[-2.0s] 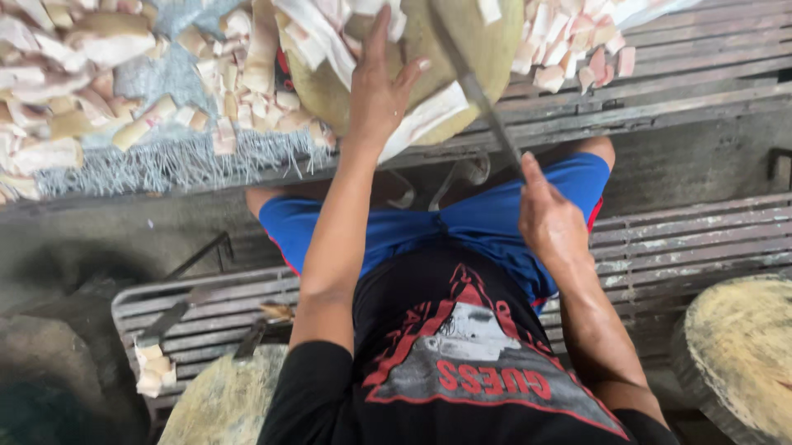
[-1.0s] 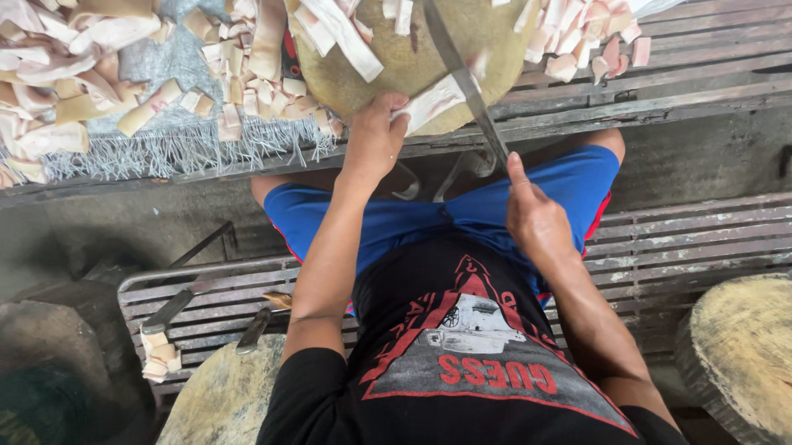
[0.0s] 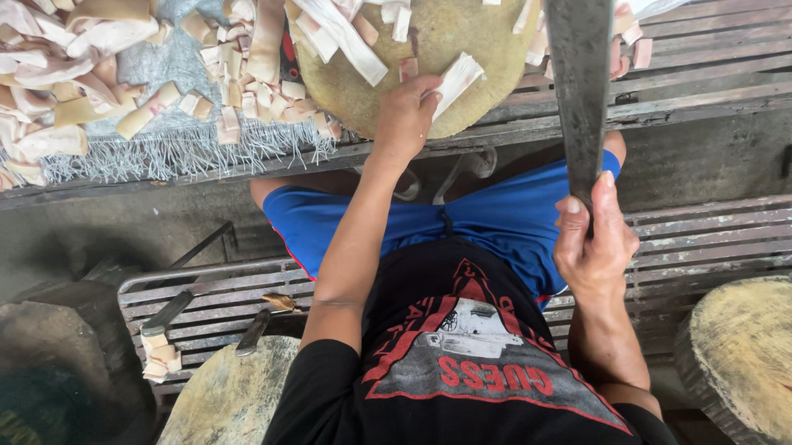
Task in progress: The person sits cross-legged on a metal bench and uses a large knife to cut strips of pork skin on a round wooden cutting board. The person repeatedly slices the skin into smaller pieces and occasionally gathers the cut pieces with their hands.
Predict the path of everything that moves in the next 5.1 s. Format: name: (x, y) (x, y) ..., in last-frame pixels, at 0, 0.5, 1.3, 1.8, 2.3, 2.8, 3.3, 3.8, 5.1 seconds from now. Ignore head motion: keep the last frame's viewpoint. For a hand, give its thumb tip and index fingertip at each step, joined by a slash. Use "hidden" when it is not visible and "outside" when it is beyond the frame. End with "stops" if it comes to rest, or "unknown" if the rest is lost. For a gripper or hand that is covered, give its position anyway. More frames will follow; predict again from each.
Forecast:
large knife: (582, 99) (494, 85) (589, 84) (526, 83) (486, 87) (476, 119) (520, 67) (554, 44) (531, 70)
white pork skin strip: (453, 84) (440, 85) (469, 79) (477, 77) (460, 79) (469, 81) hidden hidden hidden
thick white and tan pork skin strip: hidden hidden hidden hidden outside outside outside hidden (475, 12)
left hand: (439, 95)/(438, 80) (427, 93)/(424, 82) (460, 72)/(452, 75) (462, 106)/(458, 91) (455, 74)/(444, 67) (394, 92)/(375, 62) (429, 27)/(410, 3) outside (478, 12)/outside
right hand: (573, 202)/(608, 174) (535, 187)/(541, 150) (584, 182)/(607, 146) (545, 187)/(561, 154) (530, 187)/(539, 151) (538, 202)/(546, 165) (541, 160)/(558, 125) (560, 140)/(582, 101) (544, 164)/(561, 127)

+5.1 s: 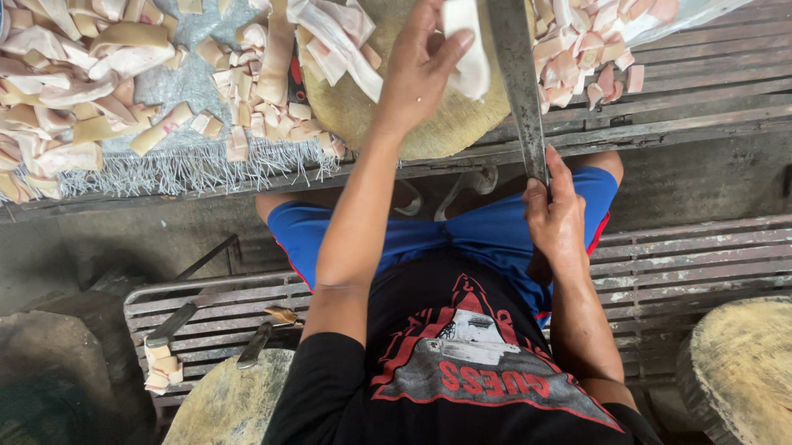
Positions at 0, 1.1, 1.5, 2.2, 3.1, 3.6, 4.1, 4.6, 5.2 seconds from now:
large knife: (522, 94) (439, 126) (460, 149) (561, 114) (504, 117) (510, 116) (467, 131) (522, 98) (589, 115)
thick white and tan pork skin strip: (465, 43) (417, 137) (405, 119) (445, 118) (431, 132) (434, 127) (436, 127) hidden hidden
narrow pork skin strip: hidden (454, 44) (454, 44) (454, 44) (454, 44) (454, 44) (454, 44) (469, 26) (465, 113)
left hand: (469, 42)/(461, 8) (407, 153)/(400, 134) (412, 138)/(400, 123) (415, 146)/(421, 116) (411, 154)/(407, 123) (423, 149)/(418, 120) (391, 101)/(380, 70) (456, 50)/(460, 13) (434, 138)/(439, 113)
right hand: (536, 183)/(552, 148) (495, 219)/(492, 184) (518, 236)/(517, 204) (559, 208)/(584, 180) (531, 219)/(544, 186) (532, 221)/(546, 191) (513, 238)/(519, 202) (548, 201)/(559, 165) (564, 203)/(592, 174)

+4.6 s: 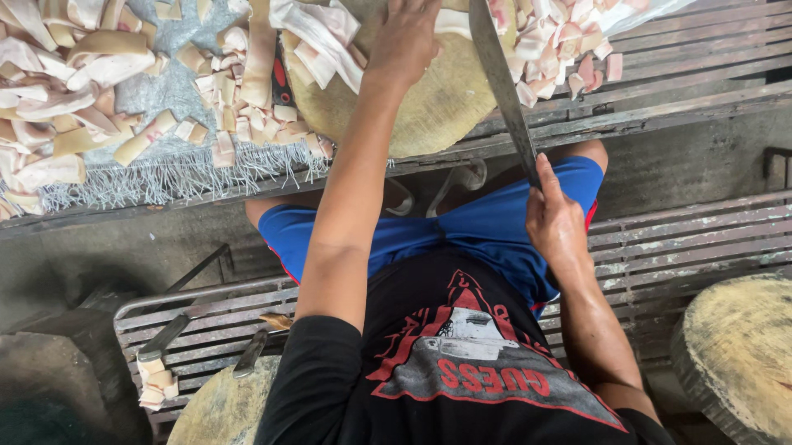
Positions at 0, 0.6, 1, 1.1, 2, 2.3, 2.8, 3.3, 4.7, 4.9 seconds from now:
large knife: (505, 93) (569, 105) (511, 102) (543, 106) (518, 112) (448, 118) (478, 114) (539, 98) (502, 99) (507, 98)
narrow pork skin strip: (448, 22) (447, 108) (436, 116) (436, 113) (427, 120) (416, 127) hidden hidden hidden hidden
long curved pork skin strip: (324, 41) (324, 41) (324, 41) (324, 41) (324, 41) (324, 41) (340, 51) (391, 69) (422, 108) (422, 110)
left hand: (438, 48)/(440, 11) (421, 135)/(424, 111) (409, 140)/(408, 116) (410, 139)/(410, 117) (422, 135)/(412, 110) (416, 143)/(399, 115) (372, 78)/(335, 65) (393, 90)/(392, 59) (399, 141)/(397, 102) (389, 141)/(390, 113)
right hand: (536, 193)/(544, 157) (551, 194)/(575, 163) (537, 194)/(547, 161) (539, 195)/(557, 166) (525, 210)/(542, 177) (500, 219)/(503, 182) (519, 200)/(525, 165) (547, 179)/(562, 143) (536, 200)/(543, 164) (521, 202)/(529, 167)

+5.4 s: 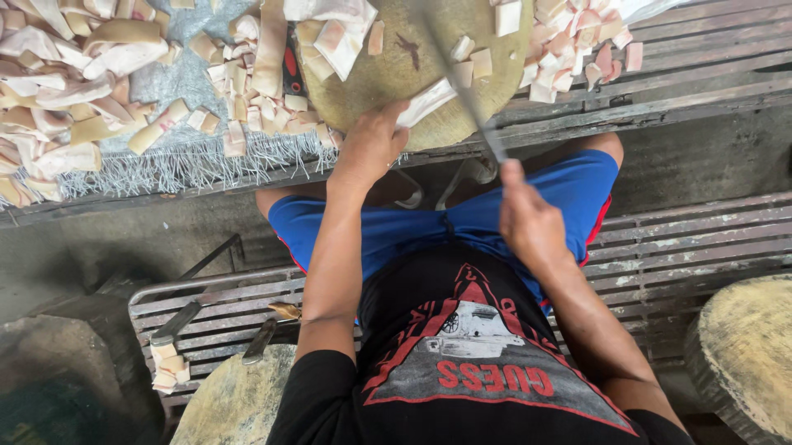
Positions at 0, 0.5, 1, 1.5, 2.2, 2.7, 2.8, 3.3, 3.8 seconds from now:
large knife: (468, 101) (447, 110) (437, 122) (484, 98) (500, 87) (567, 92) (587, 99) (539, 92) (501, 96)
long curved pork skin strip: (424, 103) (427, 109) (412, 118) hidden hidden hidden hidden hidden hidden
pale pink pork skin strip: (327, 9) (327, 9) (327, 9) (323, 11) (388, 5) (475, 100) (474, 98) (458, 111) (455, 106)
left hand: (403, 130)/(404, 103) (421, 135)/(416, 104) (386, 117)/(372, 89) (338, 52)/outside (388, 38)/(383, 5) (461, 123)/(455, 89) (460, 122)/(453, 95) (429, 141)/(433, 118) (433, 129)/(436, 113)
right hand: (513, 198)/(517, 161) (504, 202)/(507, 167) (499, 216)/(496, 181) (532, 189)/(536, 152) (526, 179)/(539, 141) (567, 187)/(590, 152) (564, 188)/(586, 154) (543, 192)/(560, 158) (533, 197)/(531, 168)

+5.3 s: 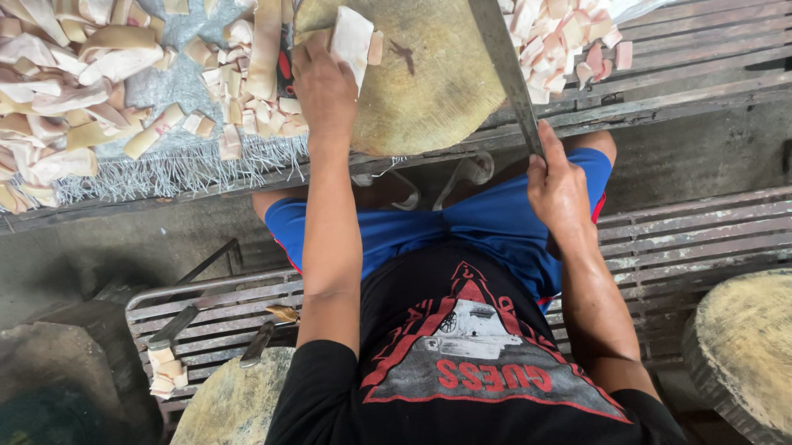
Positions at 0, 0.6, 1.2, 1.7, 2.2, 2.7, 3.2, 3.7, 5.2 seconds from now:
large knife: (512, 79) (501, 85) (620, 103) (516, 94) (486, 90) (482, 99) (478, 100) (449, 101) (440, 127)
wide white pork skin slab: (350, 44) (406, 59) (438, 104) (452, 97) (418, 101) (414, 112) (425, 108) (436, 115) (464, 88)
left hand: (345, 63)/(327, 37) (402, 97)/(391, 46) (412, 135)/(424, 97) (433, 131)/(430, 96) (412, 129)/(401, 101) (392, 94)/(391, 88) (433, 127)/(415, 88) (417, 146)/(420, 121) (386, 113)/(381, 87)
right hand: (538, 161)/(546, 124) (525, 169)/(535, 130) (567, 191)/(600, 158) (539, 184)/(548, 148) (524, 185)/(529, 148) (518, 192)/(524, 155) (512, 191)/(519, 151) (508, 196)/(509, 158) (502, 212)/(500, 173)

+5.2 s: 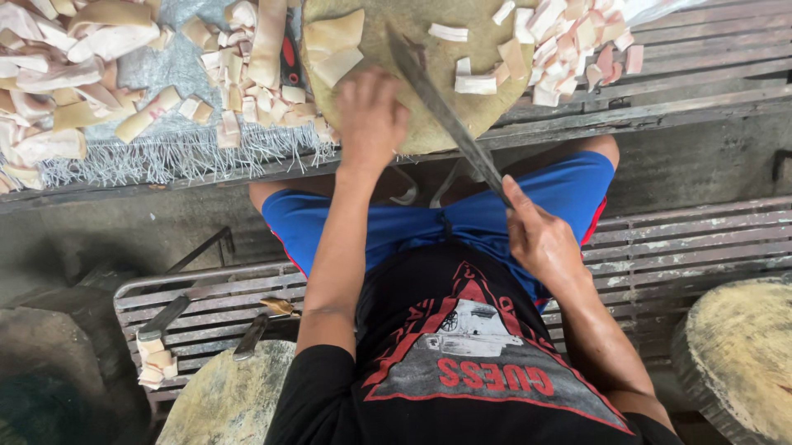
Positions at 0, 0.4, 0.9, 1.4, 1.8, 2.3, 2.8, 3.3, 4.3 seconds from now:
large knife: (450, 124) (545, 62) (499, 87) (515, 85) (541, 94) (507, 101) (473, 110) (464, 107) (519, 91)
tan pork skin piece: (334, 31) (348, 30) (367, 26) (457, 48) (464, 107) (452, 113) (446, 114) (447, 101) hidden
small rectangular pork skin piece: (337, 66) (353, 60) (358, 64) (362, 69) (362, 69) (362, 69) (362, 69) (362, 69) (437, 99)
left hand: (394, 107)/(390, 79) (362, 70)/(317, 35) (365, 44)/(359, 20) (437, 82)/(454, 60) (445, 131)/(448, 105) (441, 131)/(438, 107) (438, 132)/(435, 110) (426, 129)/(423, 101) (429, 90)/(420, 68)
right hand: (510, 213)/(511, 173) (552, 141)/(565, 101) (522, 172)/(533, 132) (530, 175)/(546, 136) (555, 189)/(573, 153) (543, 210)/(554, 170) (528, 212)/(531, 178) (522, 214)/(523, 177) (534, 189)/(549, 150)

